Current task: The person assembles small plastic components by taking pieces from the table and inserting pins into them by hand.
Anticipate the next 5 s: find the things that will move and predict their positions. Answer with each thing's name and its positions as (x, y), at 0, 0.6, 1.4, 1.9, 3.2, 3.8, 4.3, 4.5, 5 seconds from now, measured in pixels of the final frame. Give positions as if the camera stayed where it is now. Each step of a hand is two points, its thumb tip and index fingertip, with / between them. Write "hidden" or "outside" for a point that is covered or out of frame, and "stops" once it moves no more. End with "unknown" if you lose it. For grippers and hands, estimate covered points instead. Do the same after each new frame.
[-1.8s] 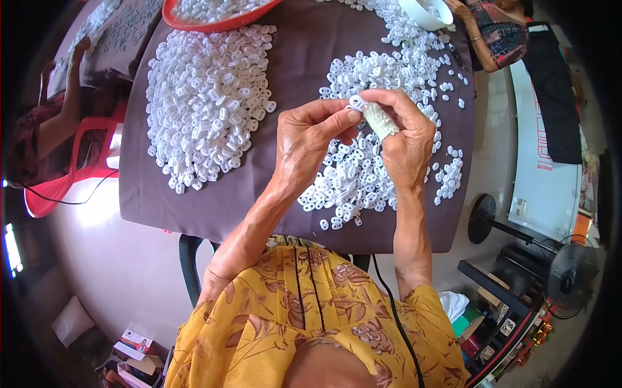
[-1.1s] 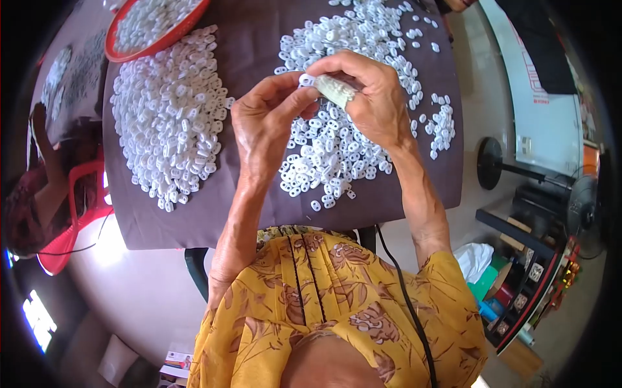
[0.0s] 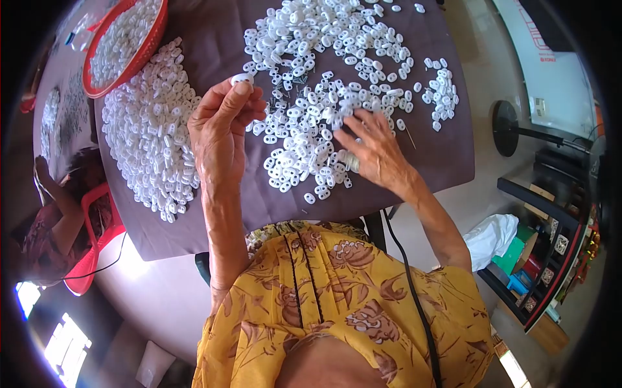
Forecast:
white oval plastic buckle: (242, 80) (227, 82) (239, 80) (228, 82) (229, 84) (224, 82) (218, 83) stops
pile of loose white plastic pieces: (326, 87) (322, 86) (326, 82) (320, 80) (321, 74) (323, 75) (318, 68) (316, 69) (314, 65)
left hand: (240, 85)/(245, 82) (226, 87)/(231, 83) (238, 85)/(244, 83) (226, 86)/(233, 84) (228, 87)/(234, 85) (221, 85)/(229, 85) (214, 86)/(222, 85) stops
right hand: (348, 150)/(341, 134) (355, 113)/(352, 101) (362, 101)/(350, 91) (318, 14)/(294, 11) (358, 110)/(357, 100) (369, 105)/(381, 77) (289, 45)/(290, 32) (268, 24)/(264, 12) (340, 54)/(334, 42)

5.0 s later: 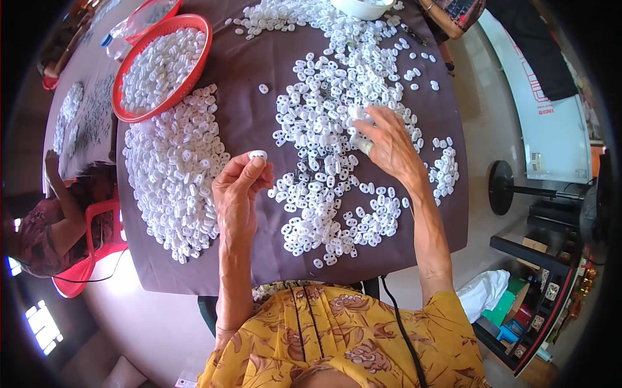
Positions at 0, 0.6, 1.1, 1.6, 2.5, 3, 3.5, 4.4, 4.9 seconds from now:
white oval plastic buckle: (258, 156) (265, 159) (258, 159) (252, 159) (241, 162) (234, 161) (247, 161) (265, 178) (275, 177)
pile of loose white plastic pieces: (338, 144) (347, 144) (338, 142) (343, 146) (337, 152) (334, 142) (324, 143) stops
left hand: (259, 160)/(262, 158) (263, 162)/(268, 161) (258, 163)/(262, 160) (249, 160)/(256, 158) (240, 168)/(246, 163) (231, 166)/(237, 162) (241, 167)/(249, 163) (242, 171)/(262, 178) (264, 173)/(276, 174)
right hand: (363, 138)/(359, 125) (315, 141)/(314, 128) (353, 119)/(348, 106) (311, 115)/(301, 108) (327, 175)/(331, 171) (272, 136)/(272, 130) (334, 133)/(328, 126) (278, 180)/(261, 165) (292, 178)/(280, 169)

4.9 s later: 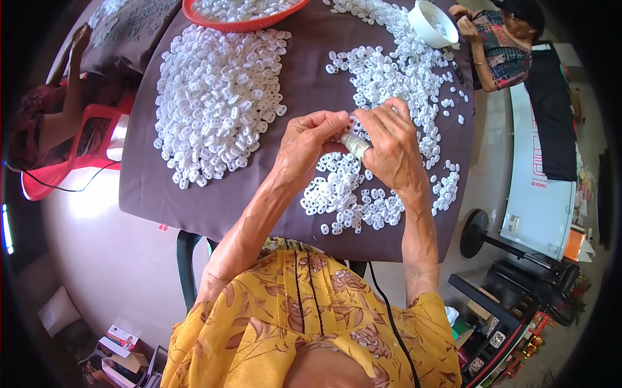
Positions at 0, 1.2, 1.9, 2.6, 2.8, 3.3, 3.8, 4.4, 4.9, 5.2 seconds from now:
white oval plastic buckle: (351, 125) (359, 138) (365, 144) (325, 158) hidden hidden hidden hidden hidden hidden
small white plastic insert: hidden hidden hidden hidden hidden hidden (373, 130) (338, 113) (334, 110) (331, 109)
left hand: (346, 117)/(351, 124) (353, 129)/(355, 136) (361, 138)/(362, 144) (322, 152)/(326, 154) (247, 103)/(244, 99) (248, 103)/(240, 94) (369, 127)/(367, 128) (335, 108)/(335, 110) stops
right hand: (363, 132)/(361, 120) (369, 142)/(368, 138) (373, 148)/(374, 146) (353, 175)/(357, 168) (379, 139)/(372, 132) (360, 121)/(359, 123) (378, 139)/(375, 134) (369, 127)/(364, 120) (366, 118)/(365, 120) (368, 118)/(367, 120)

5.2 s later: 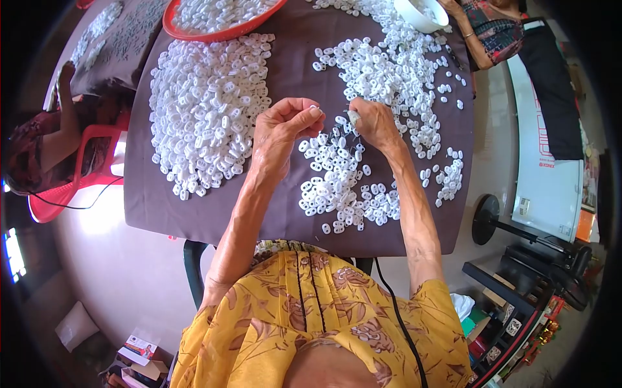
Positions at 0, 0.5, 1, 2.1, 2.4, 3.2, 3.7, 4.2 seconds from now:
small white plastic insert: (315, 109) (318, 112) (348, 111) (358, 116) (361, 119) (366, 124) (360, 122) (342, 122)
small metal pin: hidden (350, 104) (354, 109) (361, 114) (365, 116) (368, 121) (361, 119) (347, 117)
left hand: (316, 109)/(316, 109) (320, 111)/(322, 108) (347, 107)/(348, 112) (358, 114)/(357, 117) (362, 120)/(362, 120) (365, 125)/(364, 127) (357, 124)/(358, 125) (341, 126)/(343, 115)
right hand: (360, 112)/(360, 114) (353, 108)/(355, 106) (358, 112)/(360, 108) (366, 117)/(363, 118) (369, 119)/(366, 120) (378, 128)/(374, 113) (370, 122)/(365, 114) (365, 121)/(357, 114)

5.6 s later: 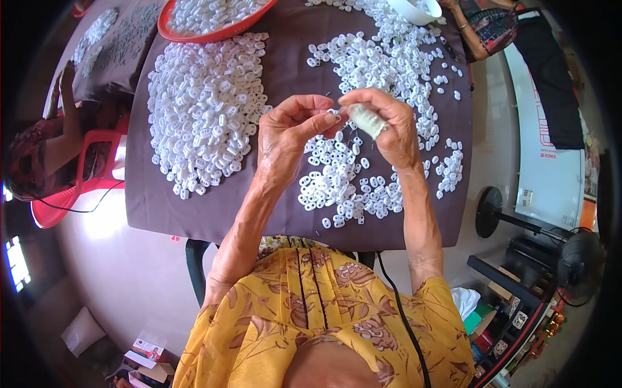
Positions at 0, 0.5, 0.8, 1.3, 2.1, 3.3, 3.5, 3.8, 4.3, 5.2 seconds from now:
small white plastic insert: (334, 113) (319, 108) (320, 107) (322, 108) (322, 109) (303, 100) (278, 89) (271, 88) (270, 87) (329, 113)
left hand: (332, 116)/(329, 107) (317, 109)/(318, 103) (318, 107)/(319, 102) (318, 108)/(321, 103) (321, 111)/(323, 103) (303, 100)/(304, 95) (275, 91)/(279, 84) (268, 89)/(271, 84) (267, 87)/(272, 82) (331, 115)/(335, 110)
right hand: (355, 111)/(346, 106) (378, 128)/(376, 123) (386, 136)/(384, 128) (384, 137)/(382, 130) (381, 140)/(381, 130) (364, 99)/(356, 94) (343, 102)/(339, 98) (329, 69)/(322, 64) (317, 71)/(312, 66) (356, 105)/(344, 90)

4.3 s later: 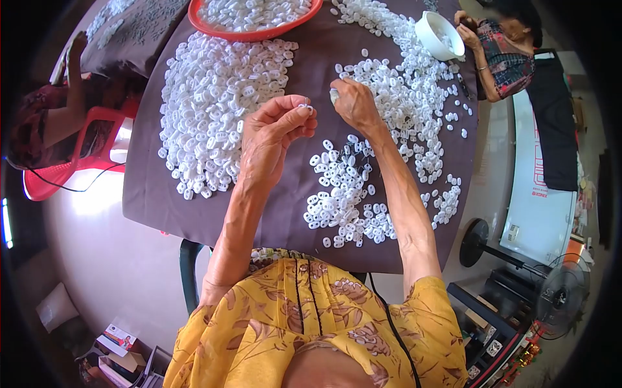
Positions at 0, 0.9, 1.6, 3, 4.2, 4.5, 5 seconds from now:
small white plastic insert: (305, 108) (361, 148) (357, 145) (357, 143) (356, 143) (358, 150) hidden
white oval plastic shell: hidden (373, 139) (371, 147) (366, 133) (360, 139) (361, 145) (363, 150)
left hand: (302, 107)/(307, 103) (363, 151)/(366, 145) (357, 148)/(359, 143) (360, 146)/(362, 141) (354, 137)/(356, 143) (348, 130)/(354, 146) (356, 143)/(359, 151)
right hand: (341, 93)/(337, 87) (387, 144)/(378, 127) (379, 156)/(374, 136) (378, 137)/(373, 126) (360, 156)/(366, 132) (362, 157)/(365, 136) (359, 161)/(364, 143)

